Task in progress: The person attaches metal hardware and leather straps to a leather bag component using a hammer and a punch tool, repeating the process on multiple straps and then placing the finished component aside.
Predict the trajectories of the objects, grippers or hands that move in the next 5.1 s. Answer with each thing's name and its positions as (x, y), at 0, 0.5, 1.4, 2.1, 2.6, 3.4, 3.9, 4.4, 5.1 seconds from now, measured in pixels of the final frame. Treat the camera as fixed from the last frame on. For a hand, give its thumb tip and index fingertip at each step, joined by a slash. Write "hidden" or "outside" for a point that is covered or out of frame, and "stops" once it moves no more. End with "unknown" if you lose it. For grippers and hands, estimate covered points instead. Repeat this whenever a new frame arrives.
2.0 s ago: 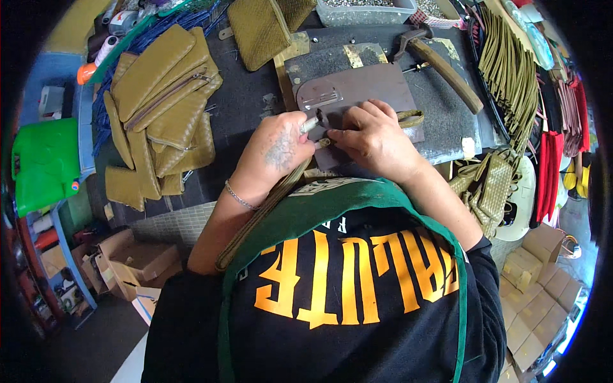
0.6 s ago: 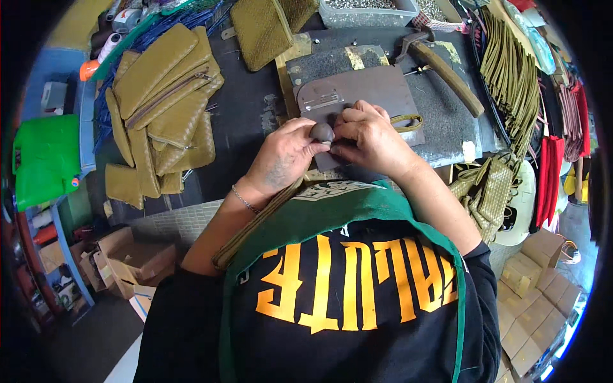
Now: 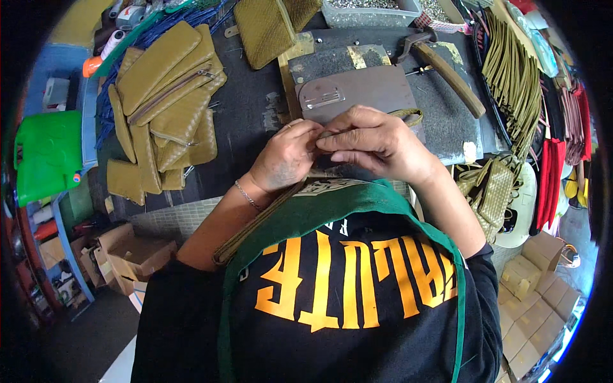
wooden-handled hammer: (440, 69) (440, 69) (482, 95) (396, 147) (387, 161) (454, 67) (454, 57) (465, 76) (465, 76)
metal punch tool: (321, 142) (323, 141) (328, 140) hidden hidden (289, 119) (278, 121) (275, 110) (289, 124)
olive pouch with wrist strap: (264, 214) (263, 215) (269, 209) (268, 209) (263, 217) (270, 201) (267, 204) (264, 201) (271, 211)
left hand: (320, 152)/(326, 140) (325, 154)/(326, 139) (336, 152)/(329, 141) (341, 153)/(337, 136) (339, 149)/(333, 138) (308, 139)/(301, 135) (302, 138)/(294, 135) (295, 135)/(287, 129) (306, 162)/(295, 151)
right hand: (341, 157)/(324, 137) (348, 158)/(333, 133) (470, 136)/(472, 104) (402, 183)/(403, 135) (408, 179)/(408, 132) (453, 80)/(455, 60) (436, 60)/(444, 39) (330, 139)/(318, 124) (343, 154)/(324, 145)

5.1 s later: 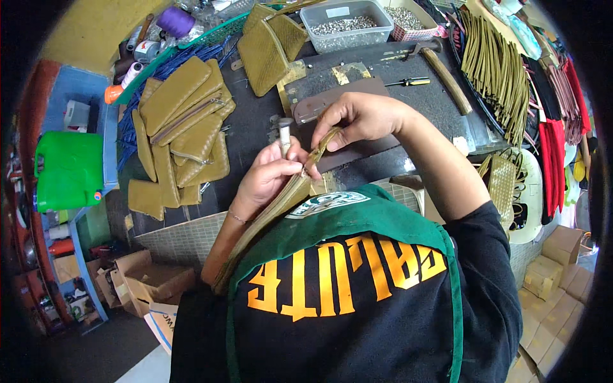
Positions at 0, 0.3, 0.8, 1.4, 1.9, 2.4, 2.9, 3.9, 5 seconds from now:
metal punch tool: (284, 134) (276, 137) (301, 153) (296, 159) (290, 151) (294, 147) (290, 149) (320, 170) (300, 142)
olive pouch with wrist strap: (273, 209) (269, 214) (268, 224) (264, 228) (264, 226) (266, 223) (267, 224) (261, 236) (275, 218)
left hand: (301, 165)/(292, 157) (301, 161)/(286, 155) (315, 176)/(301, 169) (310, 178)/(288, 181) (310, 169)/(289, 173) (314, 166)/(296, 167) (310, 168)/(295, 165) (322, 178)/(324, 175) (318, 158)/(305, 158)
right hand: (331, 154)/(315, 149) (330, 160)/(323, 151) (329, 176)/(330, 166) (335, 185)/(334, 174) (335, 181)/(328, 159) (329, 178)/(328, 165) (345, 170)/(353, 156) (355, 175)/(353, 168) (343, 168)/(341, 154)

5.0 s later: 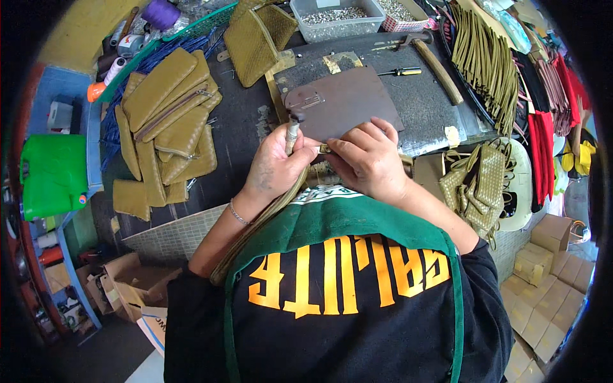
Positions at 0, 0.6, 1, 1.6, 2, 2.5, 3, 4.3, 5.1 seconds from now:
metal punch tool: (292, 132) (276, 123) (268, 127) (237, 123) (219, 122) (250, 107) (340, 111) (385, 98) (387, 88)
olive pouch with wrist strap: (268, 213) (260, 201) (252, 201) (270, 191) (544, 123) hidden hidden hidden hidden
pair of olive strapped pouches: (256, 40) (256, 40) (256, 40) (256, 40) (256, 40) (256, 40) (256, 40) outside outside
left hand: (311, 148)/(297, 149) (297, 145)/(279, 144) (280, 145)/(273, 145) (269, 155)/(284, 158) (228, 121)/(228, 136) (256, 108)/(268, 109) (358, 101)/(366, 98) outside (579, 157)/(581, 127)
right hand: (337, 158)/(335, 144) (356, 127)/(339, 115) (344, 119)/(332, 106) (345, 130)/(343, 115) unknown

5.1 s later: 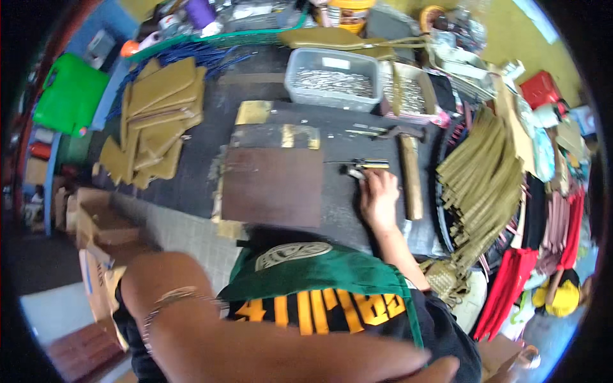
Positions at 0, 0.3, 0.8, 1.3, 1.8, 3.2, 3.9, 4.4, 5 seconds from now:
metal punch tool: (354, 172) (347, 137) stops
olive woven zipper pouch: (161, 84) (161, 84) (161, 84) (165, 88) (257, 150) (225, 248) (221, 233) (230, 234) (232, 237)
left hand: outside/(463, 381) outside (158, 173)/(156, 160) (127, 101)/(123, 105) (251, 236)/(265, 204) (156, 270)/(188, 254) (284, 205)/(286, 210) (315, 207)/(316, 218) (319, 202)/(325, 205)
right hand: (362, 183)/(365, 173) (373, 166)/(373, 157) (367, 141)/(374, 123) (360, 246)/(369, 238) (277, 186)/(291, 154) (293, 207)/(296, 199) (455, 161)/(458, 165) (470, 172)/(473, 173) (359, 181)/(356, 177)

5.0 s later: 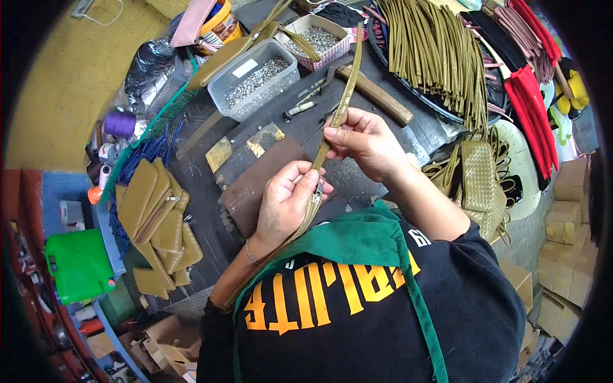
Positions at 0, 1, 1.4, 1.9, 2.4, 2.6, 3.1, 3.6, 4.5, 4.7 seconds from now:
olive woven zipper pouch: (273, 257) (281, 229) (280, 228) (269, 233) (273, 230) (274, 228) (280, 228) (289, 227) (276, 243) (278, 246)
olive leather strap: (340, 110) (374, 91) (376, 95) (374, 113) (370, 114) (372, 112) (347, 100) (330, 106) (338, 114) (328, 121)
left hand: (314, 172)/(323, 171) (288, 185)/(293, 186) (281, 192)/(288, 195) (269, 195)/(272, 178) (273, 197)/(273, 177) (272, 197)/(273, 179) (277, 192)/(292, 201) (284, 180)/(299, 188) (292, 179)/(300, 183) (292, 180)/(295, 183)
right hand: (328, 128)/(325, 128) (412, 49)/(407, 43) (417, 52)/(414, 49) (441, 69)/(418, 34) (437, 70)/(409, 36) (435, 68)/(412, 35) (382, 31)/(384, 41) (356, 52)/(350, 61) (325, 142)/(321, 132) (312, 160)/(309, 147)

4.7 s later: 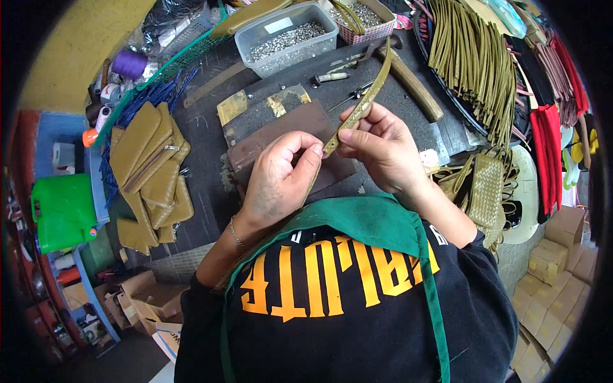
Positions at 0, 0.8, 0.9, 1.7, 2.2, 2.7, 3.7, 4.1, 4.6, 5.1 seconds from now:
olive woven zipper pouch: (287, 216) (259, 239) (256, 232) (263, 227) (263, 233) (261, 241) (267, 245) (248, 274) (229, 290) (233, 291)
olive leather strap: (372, 94) (318, 56) (299, 28) (311, 82) (313, 89) (323, 92) (333, 82) (361, 110) (439, 100) (446, 150)
small metal rivet: hidden hidden hidden hidden (369, 21) (336, 124) (326, 153) (320, 160) (314, 169) (307, 179)
left hand: (318, 147)/(320, 150) (295, 161)/(300, 162) (278, 158)/(285, 159) (294, 157)/(296, 159) (297, 160)/(298, 162) (308, 152)/(306, 152) (321, 164)/(317, 163) (337, 195)/(330, 194) (312, 184)/(305, 178) (301, 189)/(296, 183)
right hand: (347, 130)/(344, 115) (357, 24)/(350, 15) (364, 2)/(365, 0) (366, 25)/(374, 26) (373, 24)/(371, 21) (342, 122)/(334, 118) (331, 155)/(328, 140) (341, 55)/(341, 40) (342, 62)/(334, 54) (318, 166)/(318, 149)

